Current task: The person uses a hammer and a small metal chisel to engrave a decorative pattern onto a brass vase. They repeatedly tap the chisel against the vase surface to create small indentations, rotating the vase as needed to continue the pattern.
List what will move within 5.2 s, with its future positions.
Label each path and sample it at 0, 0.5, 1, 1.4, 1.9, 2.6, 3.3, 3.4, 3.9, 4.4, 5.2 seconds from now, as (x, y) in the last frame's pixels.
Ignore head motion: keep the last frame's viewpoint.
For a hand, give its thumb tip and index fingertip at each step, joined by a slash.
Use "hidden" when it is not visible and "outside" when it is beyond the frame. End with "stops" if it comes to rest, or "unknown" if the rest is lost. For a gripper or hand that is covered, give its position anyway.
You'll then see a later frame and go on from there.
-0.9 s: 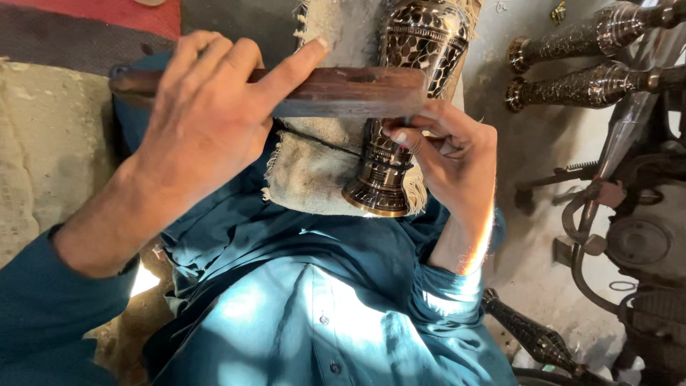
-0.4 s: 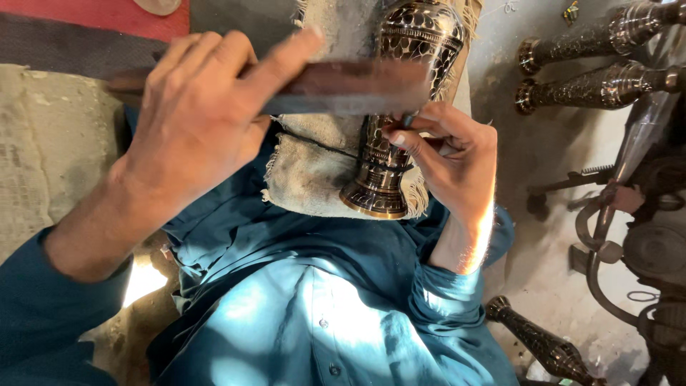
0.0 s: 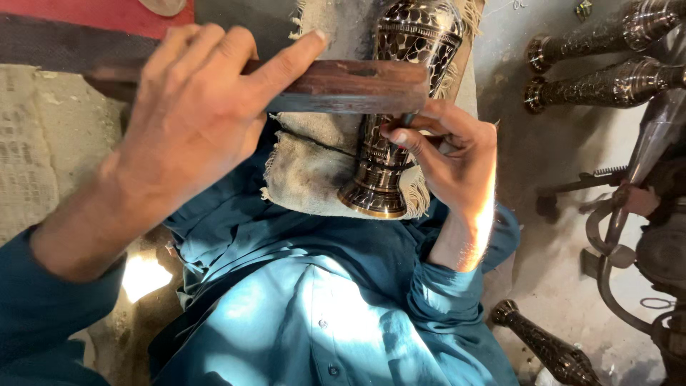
dark wooden striking stick: (263, 84) (272, 79) (305, 67) (291, 76) (322, 68) (321, 65) (330, 54) (356, 61) (250, 64) (249, 95) (249, 95)
small metal chisel: (403, 121) (403, 123) (407, 120) (404, 120) (403, 118) (409, 119) (407, 121) (408, 120) (483, 133) (454, 168) (393, 121)
engraved brass vase: (394, 116) (394, 116) (394, 116) (394, 116) (394, 116) (394, 116) (394, 116) (394, 116) (394, 116) (391, 102) (406, 92)
left hand: (263, 103)/(313, 35) (264, 84)/(318, 35) (266, 87)/(325, 23) (268, 88)/(338, 22) (276, 86)/(350, 21) (274, 77)/(355, 18) (289, 58)/(370, 23) (287, 66)/(373, 26) (240, 108)/(242, 40) (393, 226)/(401, 210) (319, 144)/(314, 119)
right hand: (395, 137)/(405, 106) (395, 136)/(406, 112) (400, 134)/(408, 105) (399, 134)/(404, 113) (397, 135)/(404, 113) (403, 136)/(408, 109) (399, 135)/(408, 112) (402, 135)/(410, 114) (489, 134)/(491, 122) (456, 171)/(466, 151) (386, 135)/(392, 104)

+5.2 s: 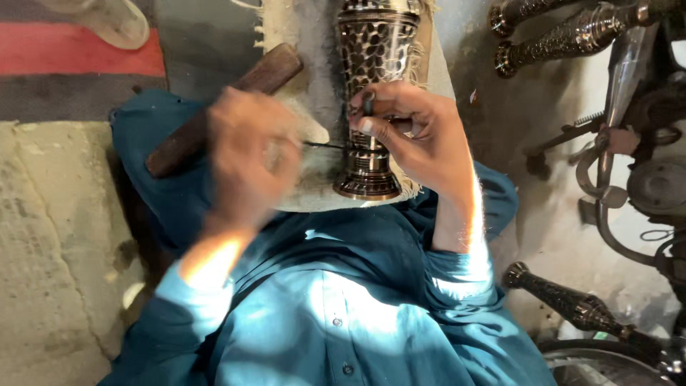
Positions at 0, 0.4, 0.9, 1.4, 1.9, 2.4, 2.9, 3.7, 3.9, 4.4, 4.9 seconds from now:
dark wooden striking stick: (223, 109) (243, 121) (251, 137) (252, 111) (252, 113) (245, 111) (244, 106) (258, 98) (248, 91) (244, 104) (237, 97)
left hand: (301, 144)/(291, 119) (248, 151)/(231, 111) (256, 179)/(237, 119) (254, 150)/(242, 87) (248, 135)/(244, 66) (248, 136)/(244, 62) (241, 129)/(246, 61) (240, 126)/(246, 56) (241, 129)/(246, 53) (239, 125)/(247, 48) (235, 125)/(254, 45)

